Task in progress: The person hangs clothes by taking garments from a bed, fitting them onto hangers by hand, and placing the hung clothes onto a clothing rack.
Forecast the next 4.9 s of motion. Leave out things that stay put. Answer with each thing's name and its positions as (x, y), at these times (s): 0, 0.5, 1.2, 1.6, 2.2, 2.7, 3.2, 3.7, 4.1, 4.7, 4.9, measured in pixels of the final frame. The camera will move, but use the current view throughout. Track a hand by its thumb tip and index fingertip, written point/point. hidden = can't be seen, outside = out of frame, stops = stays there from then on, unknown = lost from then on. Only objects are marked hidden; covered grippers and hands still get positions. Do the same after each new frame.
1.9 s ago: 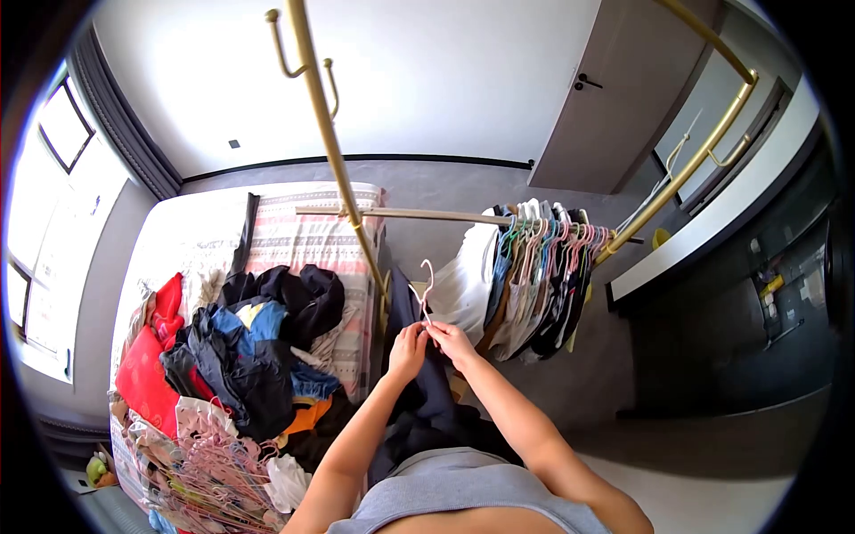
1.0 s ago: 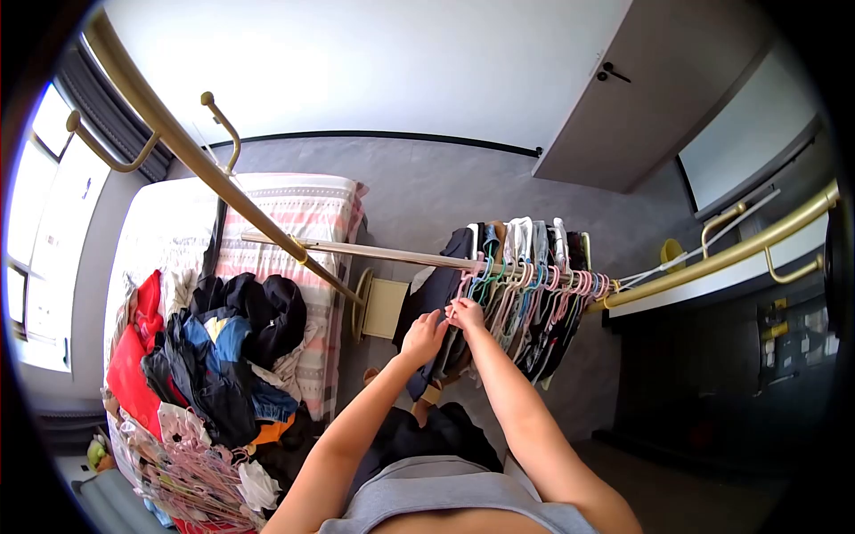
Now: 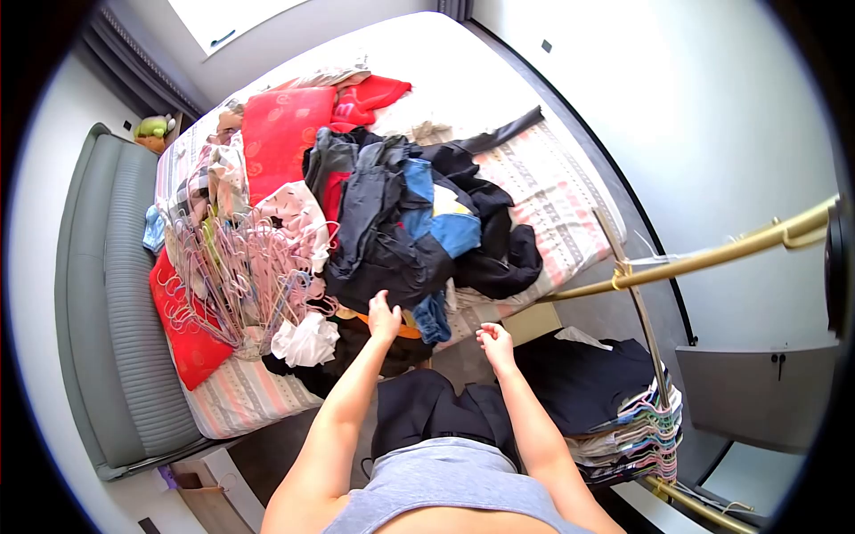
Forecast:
dark gray pants: (378, 240) (376, 241) (362, 267) (397, 306) (311, 394) (256, 418) (241, 399) (220, 391) (208, 395) (253, 394) (254, 389)
white hanger: hidden hidden hidden hidden hidden hidden hidden (250, 322) (239, 337) (226, 348) (224, 343)
left hand: (397, 307)/(384, 291) (369, 292)/(368, 294) (398, 348)/(372, 327) (393, 354)/(400, 343) (240, 433)/(233, 429) (205, 408)/(200, 404) (219, 390)/(226, 387) (197, 385)/(197, 385) (208, 379)/(204, 357) (218, 362)/(217, 367) (218, 361)/(216, 367)
right hand: (482, 333)/(480, 326) (438, 327)/(440, 321) (423, 351)/(418, 345) (468, 371)/(470, 357) (358, 413)/(356, 406) (283, 388)/(285, 384) (304, 319)/(312, 308) (276, 295)/(277, 314) (269, 296)/(265, 316) (273, 365)/(268, 347) (287, 363)/(282, 339)

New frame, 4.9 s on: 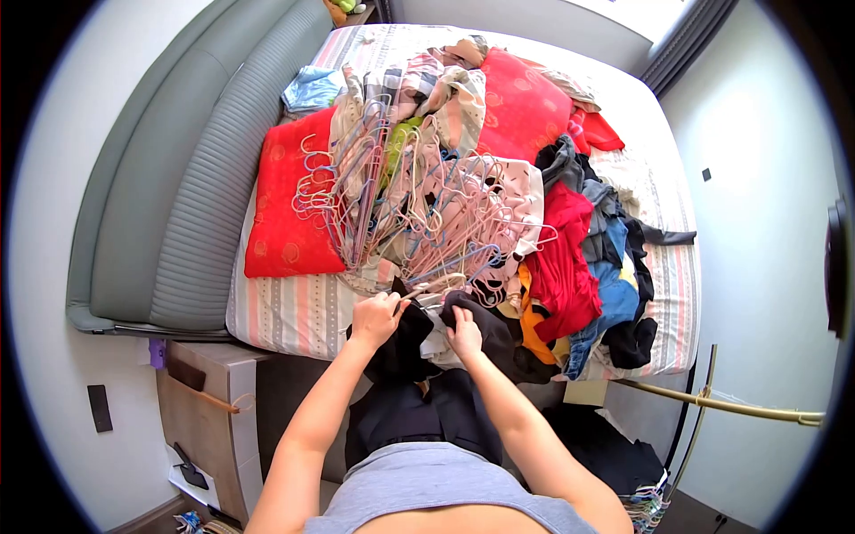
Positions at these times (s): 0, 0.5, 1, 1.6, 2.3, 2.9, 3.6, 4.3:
dark gray pants: (403, 344) (410, 347) (398, 332) (374, 358) (382, 367) (468, 450) (515, 467) (526, 453)
white hanger: (430, 286) (455, 286) (436, 279) (358, 279) (484, 387) (534, 447) (575, 464) (604, 423)
left hand: (407, 302)/(394, 305) (442, 299)/(432, 298) (396, 272)/(384, 282) (330, 300)/(321, 304) (374, 309)/(378, 290) (538, 452)/(547, 448) (554, 417)/(559, 407) (555, 410)/(570, 400)
right hand: (445, 332)/(456, 305) (454, 317)/(450, 300) (484, 307)/(486, 297) (406, 305)/(399, 308) (501, 376)/(492, 380) (521, 420)/(514, 422) (590, 454)/(577, 463) (615, 442)/(616, 439)

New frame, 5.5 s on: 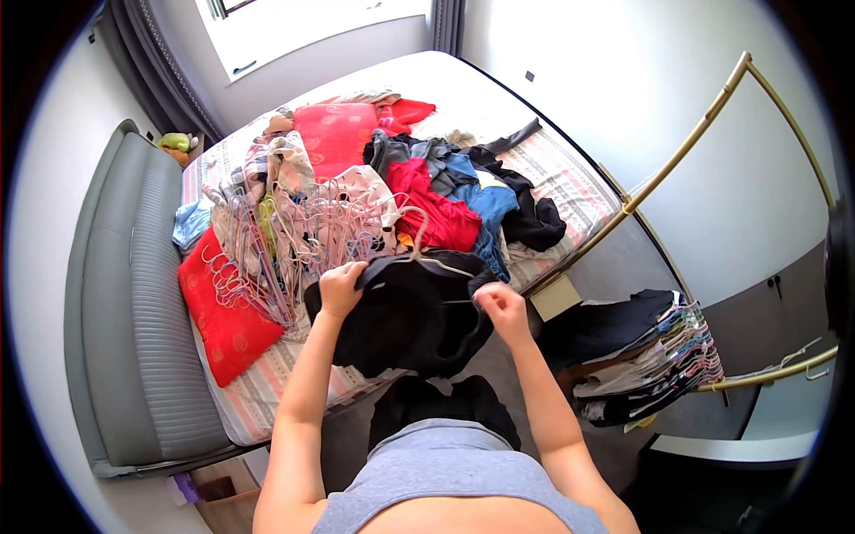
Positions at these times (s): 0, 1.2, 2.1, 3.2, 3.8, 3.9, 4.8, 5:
dark gray pants: (405, 318) (548, 356) (622, 297) (627, 308) stops
white hanger: (418, 263) (595, 337) (657, 291) (663, 310) (663, 310) (663, 310) hidden hidden
red garment: (434, 210) (434, 210) (434, 210) (434, 210) (434, 210) (434, 210) (466, 229) (478, 229)
left hand: (363, 280)/(366, 265) (573, 339)/(581, 310) (653, 287)/(662, 277) (625, 291)/(626, 278) (473, 260)/(458, 252) (458, 247)/(438, 246) (445, 238)/(451, 234) (465, 236)/(473, 229)
right hand: (475, 304)/(475, 300) (600, 332)/(598, 325) (657, 292)/(659, 288) (625, 293)/(624, 284) (546, 264)/(540, 261) (538, 260)/(532, 258) (527, 210)/(526, 210) (542, 210)/(540, 204)

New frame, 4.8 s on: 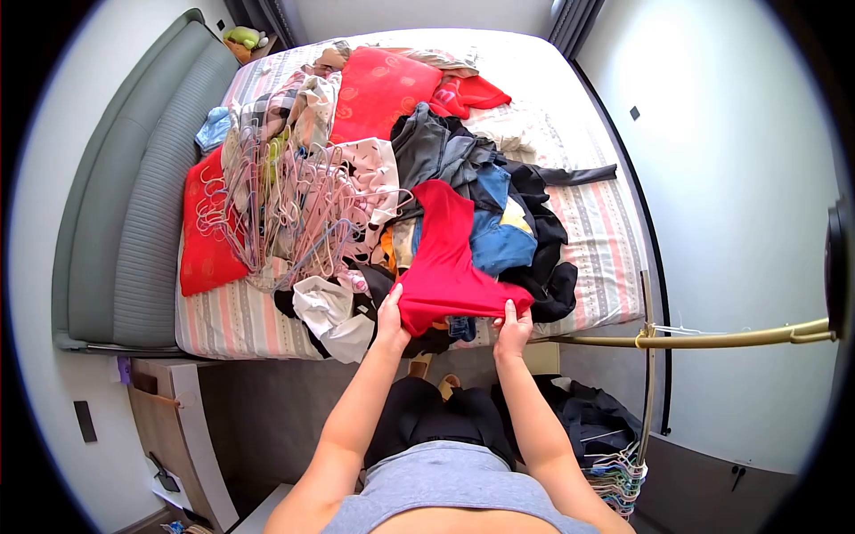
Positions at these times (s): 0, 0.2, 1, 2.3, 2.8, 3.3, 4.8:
red garment: (448, 270) (455, 281) (417, 365) (290, 340) (297, 309) (283, 273) (286, 291)
left hand: (398, 283)/(411, 279) (409, 301)/(428, 295) (402, 394)/(399, 394) (248, 314)/(241, 323) (239, 291)/(243, 286) (223, 247)/(227, 235) (250, 229)/(248, 223)
right hand: (510, 300)/(511, 298) (520, 318)/(524, 307) (445, 360)/(427, 358) (256, 331)/(256, 323) (298, 276)/(296, 273) (304, 240)/(304, 245) (225, 231)/(238, 218)

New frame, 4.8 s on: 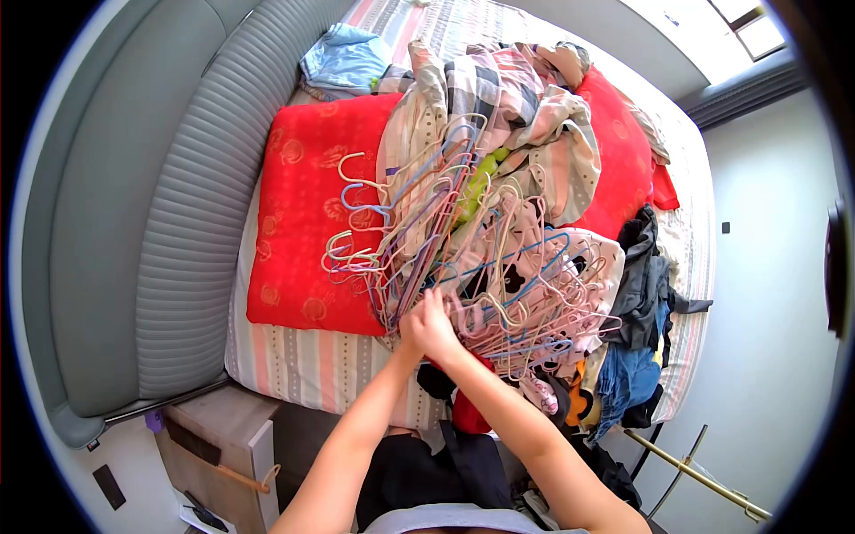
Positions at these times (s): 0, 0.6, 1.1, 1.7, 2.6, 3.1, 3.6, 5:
red garment: (470, 398) (458, 369) (461, 369) (462, 373) (466, 384) (478, 405) (477, 380) (475, 411)
blue hanger: (412, 190) (412, 190) (412, 190) (412, 190) (430, 227) (435, 257) (452, 263) (530, 313)
left hand: (440, 310)/(433, 294) (424, 294)/(423, 291) (427, 290)/(426, 287) (447, 313)/(432, 294) (403, 313)/(401, 321) (470, 336)/(464, 323) (447, 254)/(451, 265) (449, 386)/(445, 375)
right hand: (409, 316)/(427, 291) (456, 275)/(458, 262) (483, 255)/(487, 233) (484, 232)/(491, 214) (468, 294)/(465, 291) (439, 306)/(433, 292) (497, 324)/(495, 322) (516, 330)/(510, 332)

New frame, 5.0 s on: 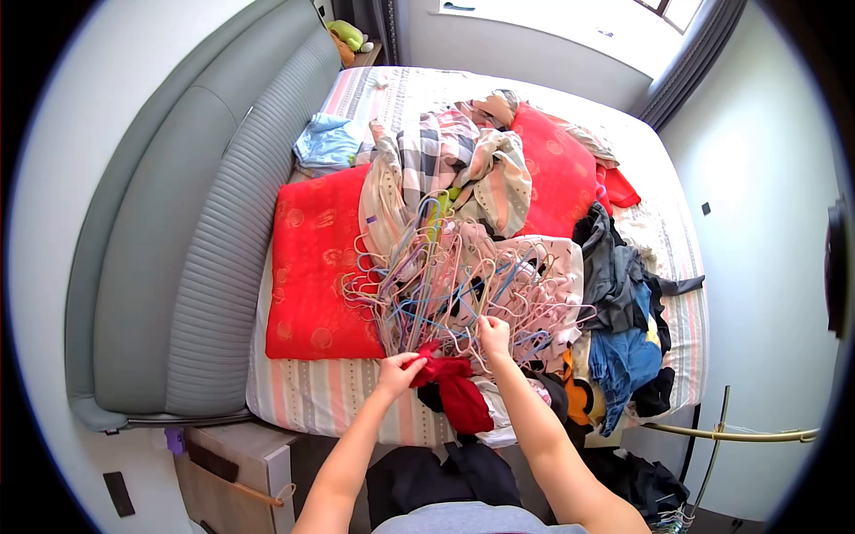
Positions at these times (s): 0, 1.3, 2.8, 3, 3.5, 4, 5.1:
red garment: (452, 384) (475, 421) (504, 531) (529, 532) outside outside (684, 501)
blue hanger: (492, 304) (508, 382) (523, 477) (537, 502) (592, 521) (642, 524) (696, 492)
left hand: (424, 361)/(421, 356) (425, 392)/(423, 391) (503, 527)/(504, 521) (509, 533)/(512, 530) outside/(586, 532) (632, 533)/(626, 533) (694, 484)/(700, 481)
right hand: (480, 318)/(478, 323) (557, 409)/(551, 411) (512, 531)/(523, 525) (562, 527)/(571, 525) outside outside (688, 498)/(687, 495)

